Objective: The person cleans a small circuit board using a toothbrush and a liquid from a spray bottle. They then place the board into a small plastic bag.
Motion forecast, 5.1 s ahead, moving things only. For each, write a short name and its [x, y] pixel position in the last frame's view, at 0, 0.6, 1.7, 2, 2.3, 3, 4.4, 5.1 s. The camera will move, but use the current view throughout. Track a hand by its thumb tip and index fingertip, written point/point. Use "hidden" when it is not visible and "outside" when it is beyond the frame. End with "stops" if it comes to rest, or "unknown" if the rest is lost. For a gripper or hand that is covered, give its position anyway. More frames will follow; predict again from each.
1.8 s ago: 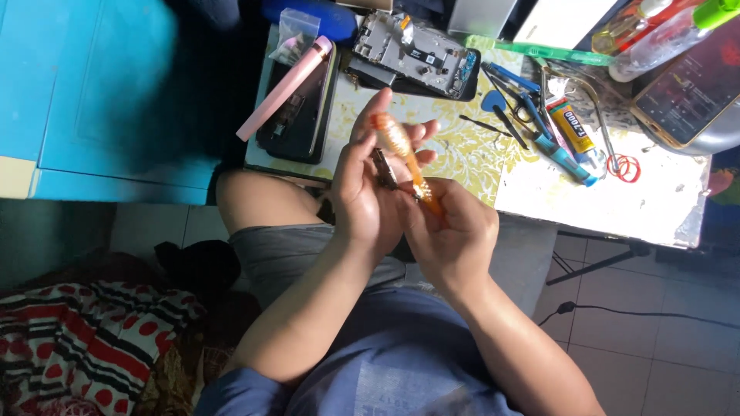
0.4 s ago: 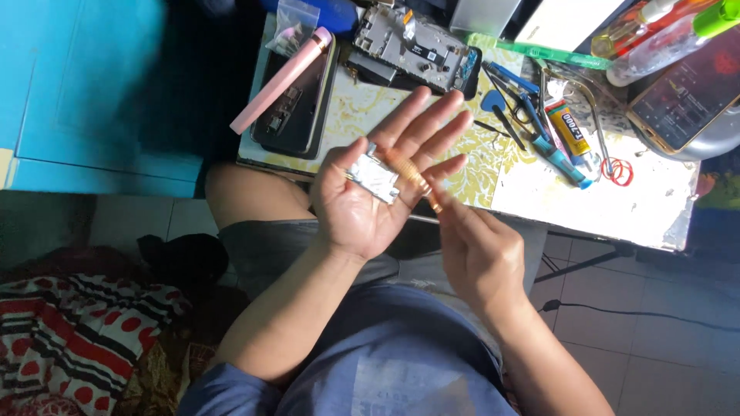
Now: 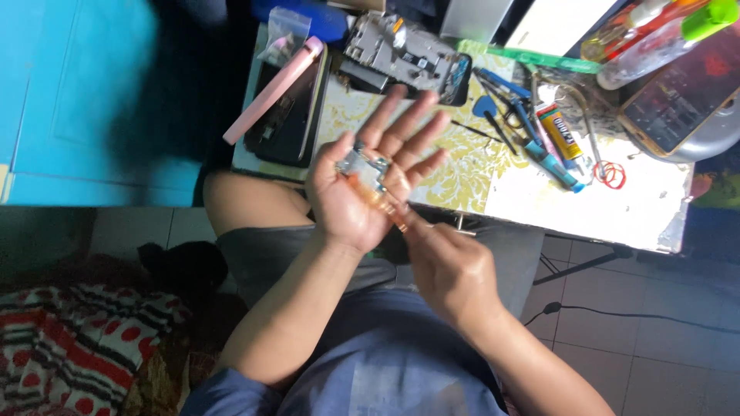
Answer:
orange toothbrush: [395, 217] [395, 192] [403, 196] [391, 218] [497, 178] [523, 175] stops
small circuit board: [364, 169] [368, 176] [360, 171] [338, 152] [359, 166] [400, 156] [386, 153] [386, 153]
left hand: [351, 133]/[404, 91] [342, 130]/[395, 95] [327, 118]/[388, 84] [320, 111]/[359, 80] [342, 109]/[369, 111] [383, 142]/[386, 98] [250, 167]/[289, 114] [325, 27]/[332, 24]
right hand: [410, 236]/[400, 208] [405, 218]/[393, 189] [419, 223]/[411, 197] [420, 237]/[410, 216] [506, 198]/[503, 183] [383, 181]/[414, 130] [370, 177]/[410, 130] [381, 155]/[420, 100]

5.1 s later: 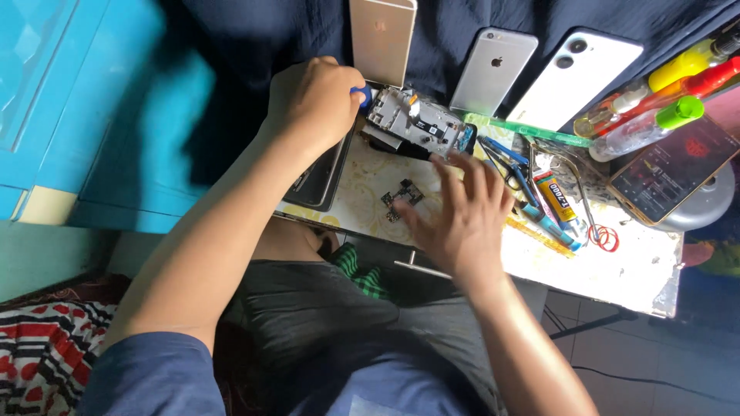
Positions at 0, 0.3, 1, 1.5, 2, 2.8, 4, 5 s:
small circuit board: [401, 199] [401, 199] [401, 199] [401, 199] [401, 199] [401, 199] [265, 111] hidden
gray phone inner frame: [419, 122] [412, 123] [467, 133] [430, 127] [419, 128] stops
dark blue curtain: [301, 35] [301, 35] [301, 35] [301, 35] [301, 35] [279, 38] outside outside
left hand: [356, 91]/[362, 88] [364, 92]/[355, 111] [368, 87]/[358, 106] [375, 82]/[364, 91] [155, 21]/[193, 69] [270, 117]/[261, 115] [240, 79]/[249, 71] [234, 34]/[252, 45]
right hand: [396, 203]/[434, 158] [416, 166]/[433, 106] [467, 169]/[500, 111] [432, 163]/[458, 104] [408, 183]/[434, 144] [373, 231]/[402, 175] [251, 137]/[239, 44] [263, 75]/outside

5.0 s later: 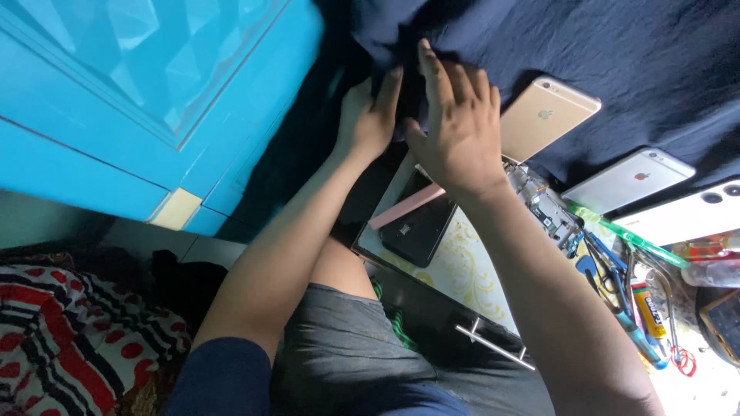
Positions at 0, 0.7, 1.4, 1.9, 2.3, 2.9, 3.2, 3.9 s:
small circuit board: hidden hidden hidden hidden [428, 88] [439, 72] [447, 79] [439, 98]
dark blue curtain: [428, 35] [461, 43] [453, 48] [452, 48] [449, 48] [440, 36] [427, 33] outside
left hand: [402, 81]/[403, 90] [414, 70]/[427, 70] [420, 54]/[438, 51] [425, 51]/[431, 56] [423, 46]/[426, 61] [425, 47]/[415, 39] [389, 46]/[395, 34] [476, 139]/[434, 54]
right hand: [409, 124]/[427, 46] [411, 132]/[435, 100] [433, 160]/[425, 88] [436, 132]/[438, 126] [451, 134]/[453, 103] [446, 97]/[456, 93] [467, 90]/[472, 89] [458, 112]/[466, 116]

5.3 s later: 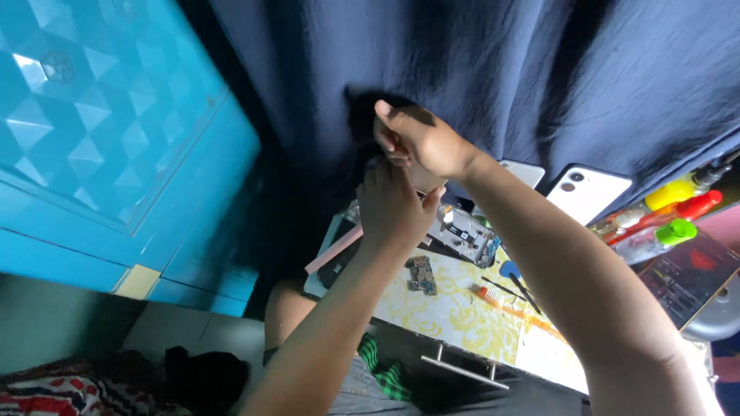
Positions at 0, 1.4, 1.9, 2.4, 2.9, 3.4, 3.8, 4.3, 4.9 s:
pink pen-shaped rotary tool: [335, 250] [335, 250] [335, 250] [335, 250] [335, 250] [347, 239] [369, 239] [509, 345] [534, 343]
left hand: [438, 190]/[403, 161] [446, 185]/[396, 144] [356, 281]/[307, 247] [420, 368]/[404, 356] [452, 305]/[443, 270] [347, 248]/[350, 222] [371, 248]/[371, 225] [529, 352]/[527, 353] [426, 295]/[491, 258]
right hand: [376, 106]/[393, 150] [530, 334]/[523, 361] [489, 329]/[470, 324] [483, 323]/[482, 321] [511, 388]/[523, 364] [487, 364]/[508, 359] [489, 385]/[516, 375] outside/[585, 362] outside/[490, 377]

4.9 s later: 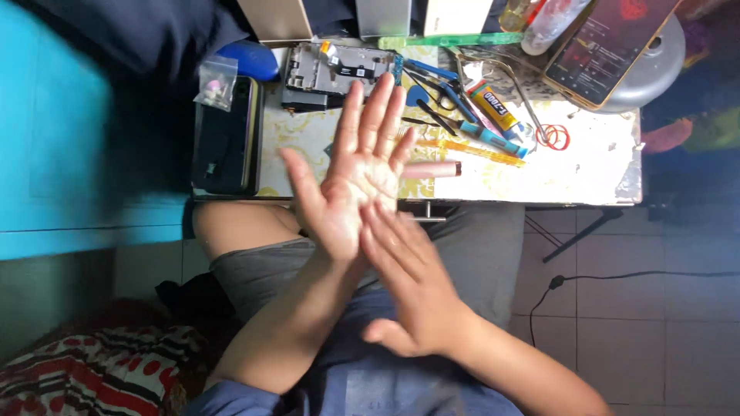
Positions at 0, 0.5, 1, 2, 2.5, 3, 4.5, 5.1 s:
pink pen-shaped rotary tool: [414, 170] [414, 170] [414, 170] [440, 158] [395, 149] [431, 166] [379, 188] [389, 173]
left hand: [291, 156]/[366, 86] [399, 194]/[421, 140] [284, 286]/[225, 279] [396, 206]/[397, 167] [386, 129]/[406, 124] [422, 185]/[416, 169] [393, 194]/[403, 181] [213, 84]/[194, 83]
right hand: [377, 320]/[374, 220] [366, 203]/[379, 73] [425, 181]/[432, 154] [442, 177]/[439, 144] [560, 205]/[516, 155] [422, 184]/[431, 145] [435, 219]/[428, 197] [412, 176]/[409, 159]

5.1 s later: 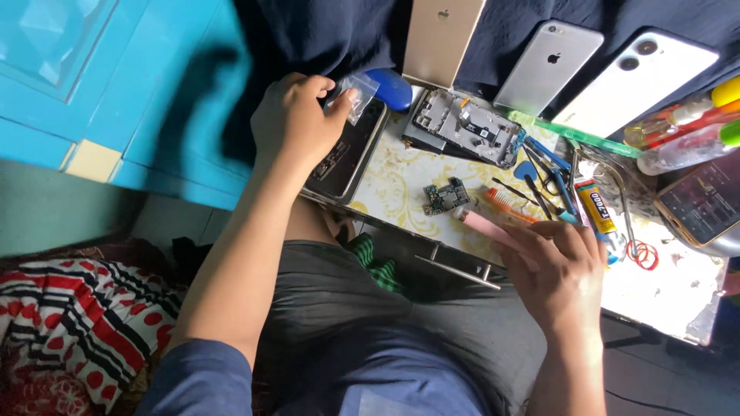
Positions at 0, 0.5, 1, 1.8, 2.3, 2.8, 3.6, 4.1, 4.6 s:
pink pen-shaped rotary tool: [503, 236] [529, 222] [545, 224] [545, 224] [545, 224] [545, 224] hidden hidden hidden
small clear plastic bag: [353, 95] [357, 91] [358, 78] [513, 238] [520, 243] [502, 222] [474, 203] [464, 208] [478, 200]
left hand: [352, 94]/[333, 86] [365, 95]/[344, 71] [360, 82]/[344, 88] [521, 233]/[521, 227] [545, 241]/[521, 191] [473, 231]/[482, 202] [475, 222]/[475, 200] [474, 228]/[465, 198] [492, 221]/[479, 177]
right hand: [506, 241]/[510, 225] [502, 238]/[541, 220] [452, 221]/[457, 197] [506, 252]/[497, 246] [525, 247]/[515, 241] [515, 233]/[527, 221] [503, 204]/[501, 200] [494, 202]/[490, 199] [495, 198]/[496, 193]

